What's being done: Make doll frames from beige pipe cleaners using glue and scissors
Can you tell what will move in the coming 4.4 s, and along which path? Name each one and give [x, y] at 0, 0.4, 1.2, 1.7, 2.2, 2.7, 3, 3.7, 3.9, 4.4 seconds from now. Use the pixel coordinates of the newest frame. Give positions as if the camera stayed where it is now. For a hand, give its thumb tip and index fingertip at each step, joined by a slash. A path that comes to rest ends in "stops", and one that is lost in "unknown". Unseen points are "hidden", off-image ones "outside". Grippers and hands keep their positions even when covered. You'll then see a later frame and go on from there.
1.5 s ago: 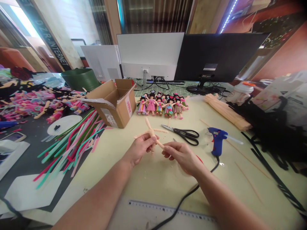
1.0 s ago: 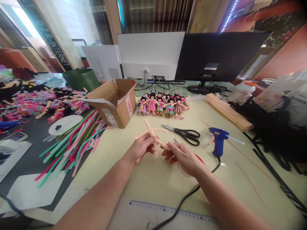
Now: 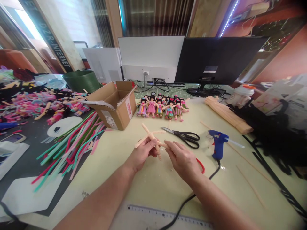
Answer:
beige pipe cleaner doll frame: [152, 137] [153, 138] [158, 143] [161, 145] [165, 151] [167, 150] [166, 152] [169, 150] [171, 149] [175, 150]
left hand: [157, 139]/[158, 143] [158, 140]/[160, 144] [162, 144]/[166, 146] [163, 144]/[166, 149] [167, 158]/[167, 161] [159, 142]/[162, 147] [166, 161]/[161, 164] [168, 152]/[170, 156] [168, 156]/[171, 155] [170, 154]/[171, 162]
right hand: [168, 149]/[164, 144] [172, 151]/[166, 151] [163, 150]/[161, 154] [172, 142]/[166, 141] [164, 151]/[165, 155] [168, 144]/[169, 150] [167, 147]/[167, 153] [171, 143]/[170, 153] [173, 141]/[171, 153] [177, 143]/[174, 149]

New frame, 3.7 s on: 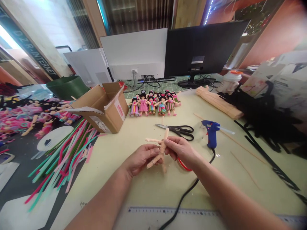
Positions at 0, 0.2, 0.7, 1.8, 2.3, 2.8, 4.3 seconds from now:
left hand: [161, 149]/[165, 152] [162, 152]/[165, 152] [163, 151]/[166, 159] [165, 149]/[168, 157] [161, 146]/[169, 159] [161, 145]/[159, 158] [165, 149]/[166, 152]

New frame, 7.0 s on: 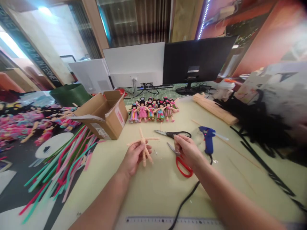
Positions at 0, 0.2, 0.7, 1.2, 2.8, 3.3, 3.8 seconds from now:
left hand: [145, 143]/[147, 142] [146, 143]/[147, 142] [140, 137]/[145, 139] [142, 136]/[146, 138] [145, 139]/[147, 145] [145, 141]/[146, 146] unknown
right hand: [174, 135]/[178, 144] [174, 134]/[178, 145] [100, 100]/[101, 103] [91, 106]/[99, 107] [86, 114]/[93, 111] [83, 104]/[74, 96] unknown

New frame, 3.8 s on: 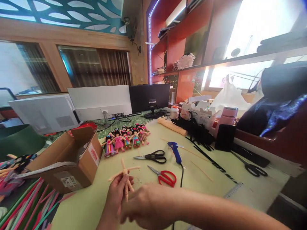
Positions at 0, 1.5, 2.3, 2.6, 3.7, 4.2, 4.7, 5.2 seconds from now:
beige pipe cleaner doll frame: hidden [125, 177] [125, 176] [125, 177] [139, 178] [140, 180] [141, 175] [141, 175]
black pipe cleaner: hidden [208, 155] [191, 115] [197, 120] hidden hidden hidden hidden

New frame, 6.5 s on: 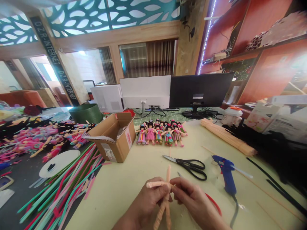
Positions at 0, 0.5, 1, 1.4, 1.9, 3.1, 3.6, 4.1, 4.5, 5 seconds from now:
beige pipe cleaner doll frame: [167, 188] [166, 187] [167, 179] [166, 179] [166, 178] [161, 174] [157, 172] [154, 171] [155, 171] [151, 168]
red-handled scissors: [212, 202] [212, 202] [212, 202] [212, 202] [212, 202] [212, 202] [212, 202] [212, 202] [187, 190] [187, 187]
left hand: [169, 185]/[170, 194] [169, 184]/[171, 191] [171, 189]/[173, 185] [171, 197]/[172, 182] [169, 202]/[172, 182] [166, 181]/[167, 178] [161, 176]/[162, 175] [159, 175]/[160, 173] [158, 175]/[159, 174] [155, 170]/[156, 170]
right hand: [171, 186]/[167, 186] [172, 185]/[167, 187] [178, 176]/[173, 174] [179, 174]/[175, 172] [179, 176]/[175, 176] [168, 200]/[168, 200] [180, 177]/[184, 186] [200, 199]/[194, 185] [190, 187]/[185, 178] [180, 162]/[177, 162]

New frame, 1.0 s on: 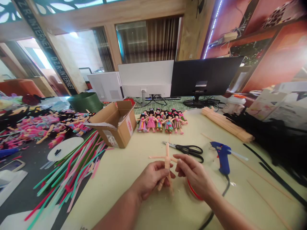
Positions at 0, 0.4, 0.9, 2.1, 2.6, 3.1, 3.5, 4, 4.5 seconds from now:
beige pipe cleaner doll frame: [167, 162] [167, 162] [167, 161] [162, 158] [158, 156] [156, 155] [156, 155] [153, 152] [152, 151]
red-handled scissors: [192, 187] [192, 187] [192, 187] [192, 187] [192, 187] [192, 187] [186, 171] stops
left hand: [171, 170]/[173, 167] [171, 176]/[173, 165] [169, 181]/[173, 164] [166, 164]/[167, 161] [162, 159]/[163, 158] [160, 158]/[161, 157] [159, 158]/[160, 157] [156, 154]/[157, 155] [156, 154]/[157, 154]
right hand: [178, 160]/[174, 158] [180, 158]/[175, 156] [179, 159]/[175, 159] [169, 179]/[169, 179] [180, 160]/[183, 168] [197, 178]/[192, 168] [189, 169]/[184, 162] [181, 147]/[178, 147] [172, 137]/[172, 140]

